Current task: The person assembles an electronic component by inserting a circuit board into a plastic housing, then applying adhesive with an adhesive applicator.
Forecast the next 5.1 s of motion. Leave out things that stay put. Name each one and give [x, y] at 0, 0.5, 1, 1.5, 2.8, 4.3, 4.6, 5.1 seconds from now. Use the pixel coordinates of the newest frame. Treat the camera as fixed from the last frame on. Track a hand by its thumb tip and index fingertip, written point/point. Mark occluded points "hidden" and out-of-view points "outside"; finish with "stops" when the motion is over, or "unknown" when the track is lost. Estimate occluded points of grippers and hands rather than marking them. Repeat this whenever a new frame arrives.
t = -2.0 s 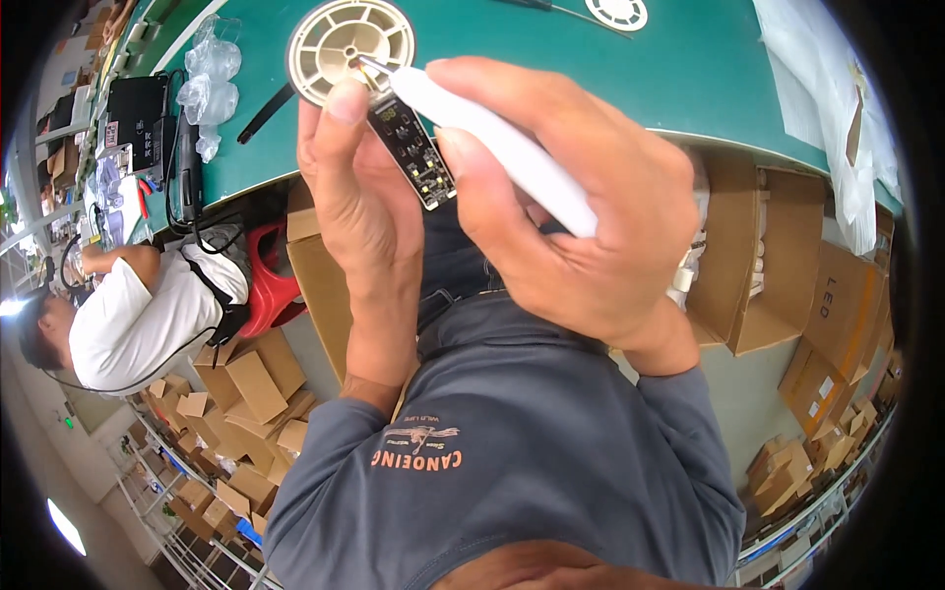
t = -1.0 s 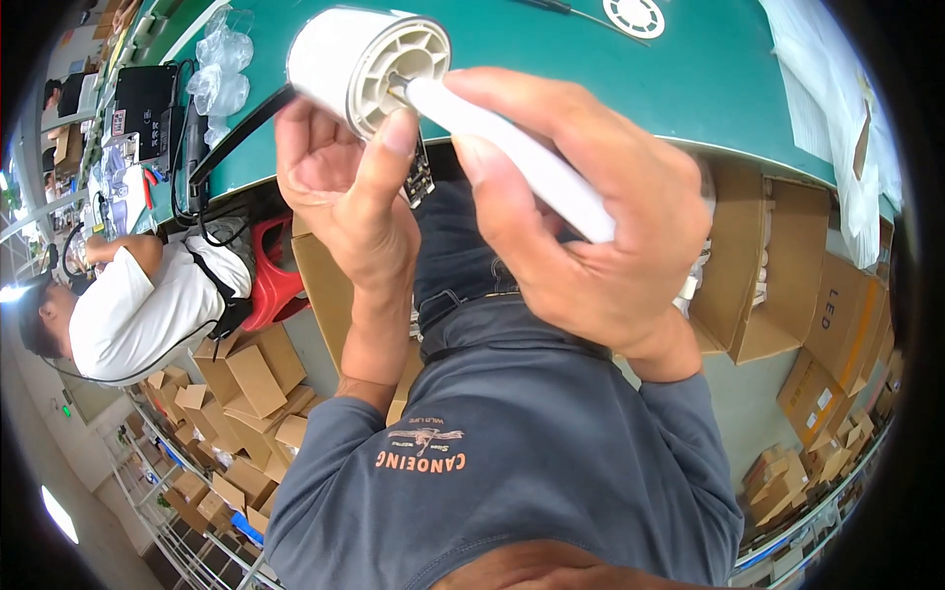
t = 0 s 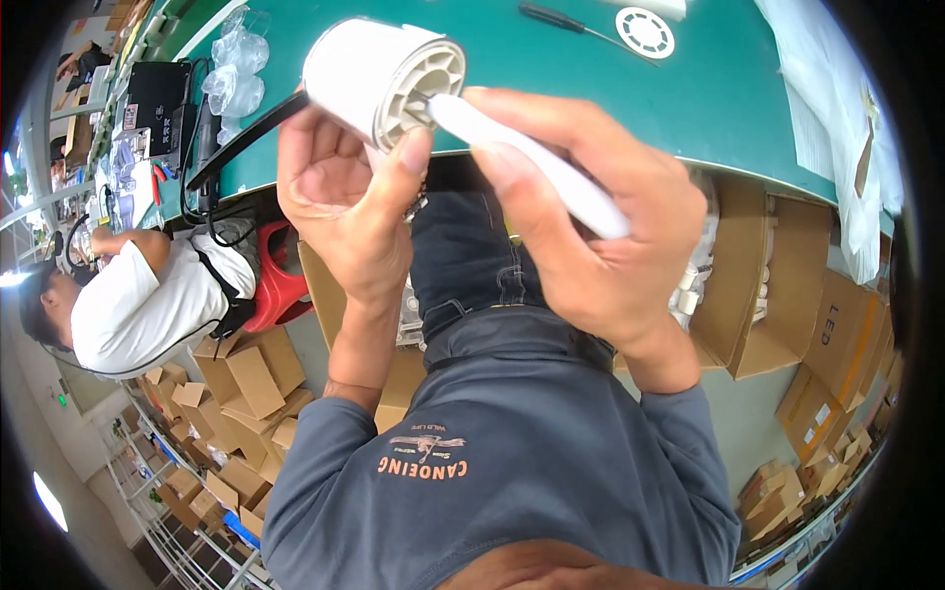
white handheld fan with exposed circuit board: [384, 94] [401, 104] [442, 110] [456, 114] [537, 107] [590, 69] stops
white adhesive applicator pen: [532, 156] [534, 153] [735, 97] [734, 78] stops
black tweezers: [251, 133] [265, 134] [328, 101] [347, 99] hidden [422, 73] stops
left hand: [406, 142]/[345, 83] [442, 146]/[359, 80] [421, 116]/[419, 78] [434, 124]/[435, 82] [447, 52]/[472, 59] [432, 79]/[422, 52] stops
right hand: [492, 166]/[491, 112] [502, 153]/[499, 109] [730, 105]/[725, 69] [735, 89]/[740, 60] [532, 173]/[528, 129] [596, 128]/[569, 86] stops

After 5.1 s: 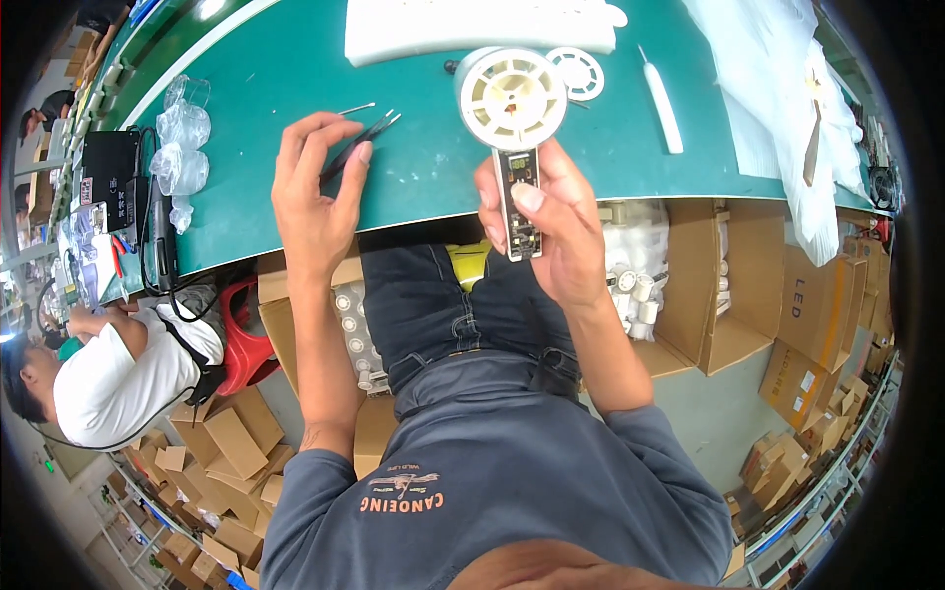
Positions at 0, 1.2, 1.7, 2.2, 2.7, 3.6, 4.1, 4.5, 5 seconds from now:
white handheld fan with exposed circuit board: [514, 127] [515, 127] [501, 134] [421, 139] [449, 146] [362, 164] [160, 273] [128, 365] [410, 148]
round white slotted fan cover: [576, 74] [576, 74] [576, 74] [576, 74] [581, 64] [605, 58] [580, 59] [590, 55] [571, 89]
left hand: [363, 149]/[354, 130] [364, 148]/[355, 131] [441, 181]/[387, 96] [439, 154]/[412, 96] [473, 168]/[411, 86] [373, 220]/[332, 100] [188, 423]/[153, 372] [135, 422]/[123, 348] [439, 169]/[392, 83]
right hand: [521, 186]/[497, 149] [520, 187]/[498, 150] [508, 196]/[492, 150] [617, 95]/[608, 70] [617, 86]/[602, 62] [630, 69]/[626, 49] [600, 68]/[598, 49] [616, 71]/[609, 45] [609, 91]/[574, 79]

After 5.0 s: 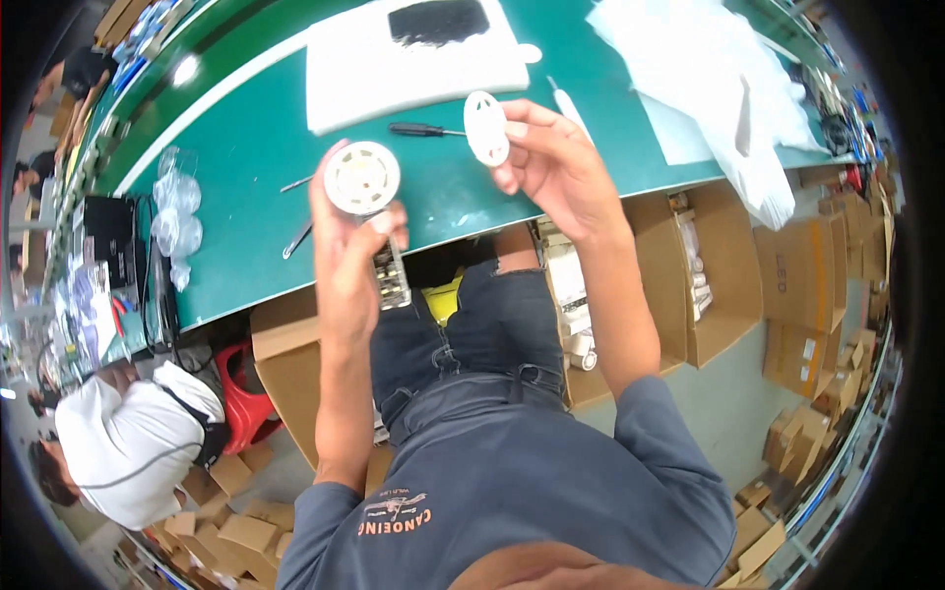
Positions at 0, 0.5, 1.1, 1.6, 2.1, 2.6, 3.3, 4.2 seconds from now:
white handheld fan with exposed circuit board: [366, 199] [415, 200] [421, 212] [429, 220] [431, 225] [436, 234] [431, 239] [398, 229]
round white slotted fan cover: [486, 128] [443, 172] [413, 179] [428, 183] [430, 188] [429, 202] [430, 203] [405, 272]
left hand: [389, 212]/[347, 147] [438, 221]/[383, 155] [402, 207]/[391, 164] [388, 205]/[410, 165] [385, 206]/[416, 166] [409, 219]/[406, 169] [407, 223]/[392, 163] [381, 280]/[370, 179]
right hand: [518, 122]/[490, 119] [473, 154]/[455, 139] [440, 172]/[424, 138] [455, 219]/[410, 162] unknown

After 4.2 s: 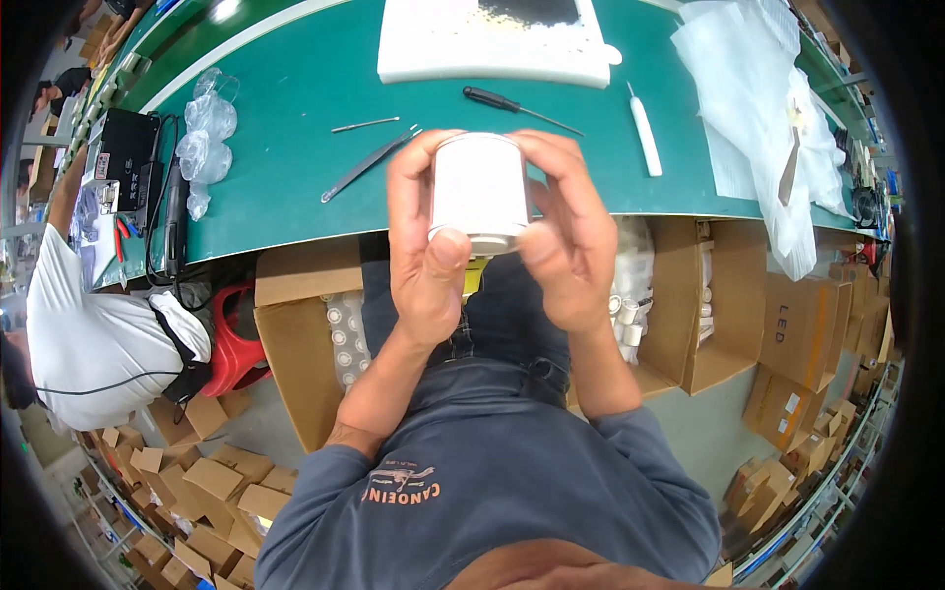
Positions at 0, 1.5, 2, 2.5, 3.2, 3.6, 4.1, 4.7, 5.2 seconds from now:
white handheld fan with exposed circuit board: [478, 195] [468, 328] [449, 310] [437, 271] [463, 211] [465, 205] [453, 173] [455, 184] [454, 185]
round white slotted fan cover: [481, 242] [448, 295] [428, 263] [422, 227] [457, 172] [460, 168] [453, 197] [460, 221] [458, 223]
left hand: [461, 244]/[448, 136] [481, 327]/[454, 254] [464, 318]/[420, 218] [417, 268]/[420, 171] [411, 174]/[454, 108] [416, 163]/[457, 103] [409, 191]/[457, 113] [419, 223]/[462, 129] [419, 229]/[463, 133]
right hand: [536, 217]/[519, 145] [506, 270]/[415, 285] [464, 296]/[415, 275] [466, 283]/[427, 279] [473, 239]/[452, 195] [470, 234]/[456, 179] [464, 246]/[456, 188] [464, 260]/[453, 195] [464, 261]/[455, 193]

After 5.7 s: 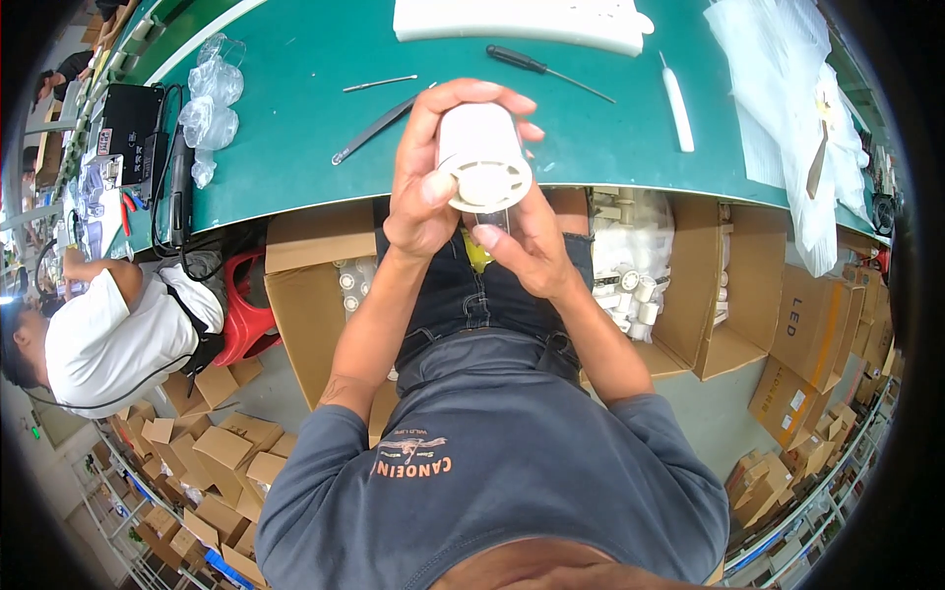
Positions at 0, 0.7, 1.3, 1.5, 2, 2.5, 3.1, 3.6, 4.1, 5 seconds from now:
white handheld fan with exposed circuit board: [481, 145] [500, 148] [734, 157] [839, 440] [588, 147] [515, 176] [669, 177] [835, 422] [852, 337] [567, 191]
round white slotted fan cover: [484, 183] [507, 177] [547, 142] [561, 130] [594, 103] [509, 138] [678, 152] hidden hidden [563, 152]
left hand: [442, 184]/[491, 87] [460, 169]/[504, 86] [478, 108]/[519, 87] [487, 97]/[527, 81] [474, 116]/[507, 89] [530, 214]/[516, 141] [564, 269]/[575, 238] [497, 221]/[495, 215] [507, 233]/[496, 228] [495, 230]/[485, 227]
right hand: [482, 230]/[477, 158] [478, 211]/[502, 170] [795, 258]/[792, 221] [839, 436]/[859, 393] [563, 181]/[569, 131] [519, 232]/[522, 165] [652, 213]/[648, 206] [773, 384]/[842, 338] [816, 412]/[835, 388] [567, 223]/[553, 180]

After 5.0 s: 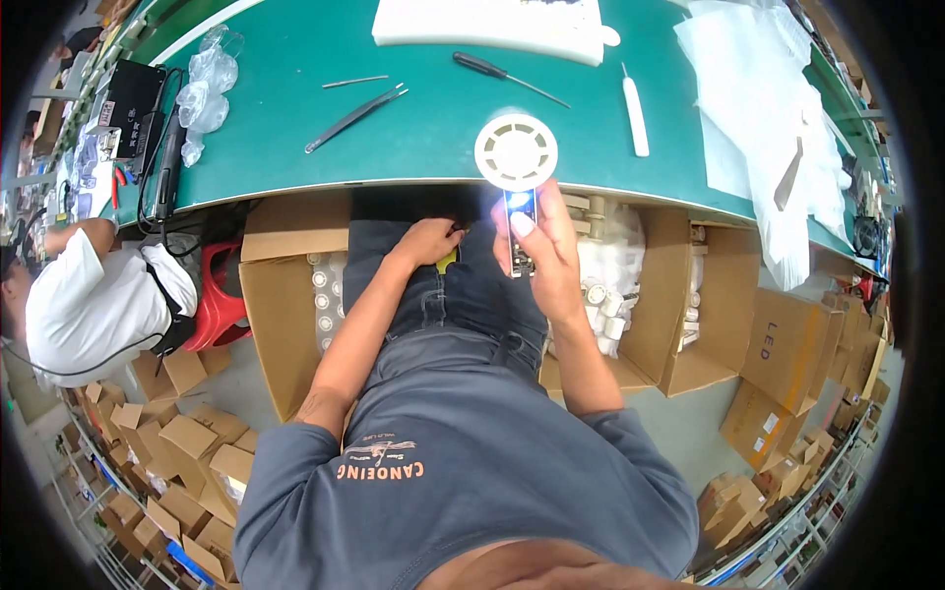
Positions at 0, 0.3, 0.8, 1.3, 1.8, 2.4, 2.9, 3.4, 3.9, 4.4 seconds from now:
white handheld fan with exposed circuit board: [518, 189] [504, 200] [388, 254] [313, 306] [379, 358] [352, 336] [353, 340] [361, 340] stops
round white slotted fan cover: [517, 152] [496, 167] [366, 236] [383, 326] [391, 361] [361, 332] [367, 336] stops
left hand: [463, 235]/[454, 232] [457, 240]/[454, 229] [330, 242]/[372, 228] [325, 318]/[310, 288] [376, 352]/[385, 354] [347, 333]/[358, 333] [350, 336]/[357, 339] [363, 342]/[364, 341] [368, 348]/[370, 340] [369, 326]/[375, 342]
right hand: [515, 217]/[506, 178] [508, 228]/[489, 191] [389, 274]/[377, 253] [309, 280]/[318, 288] [565, 169]/[550, 131] [607, 149]/[594, 113] [608, 146]/[597, 112] [597, 141]/[588, 115] [608, 142]/[594, 115] [616, 143]/[604, 115]

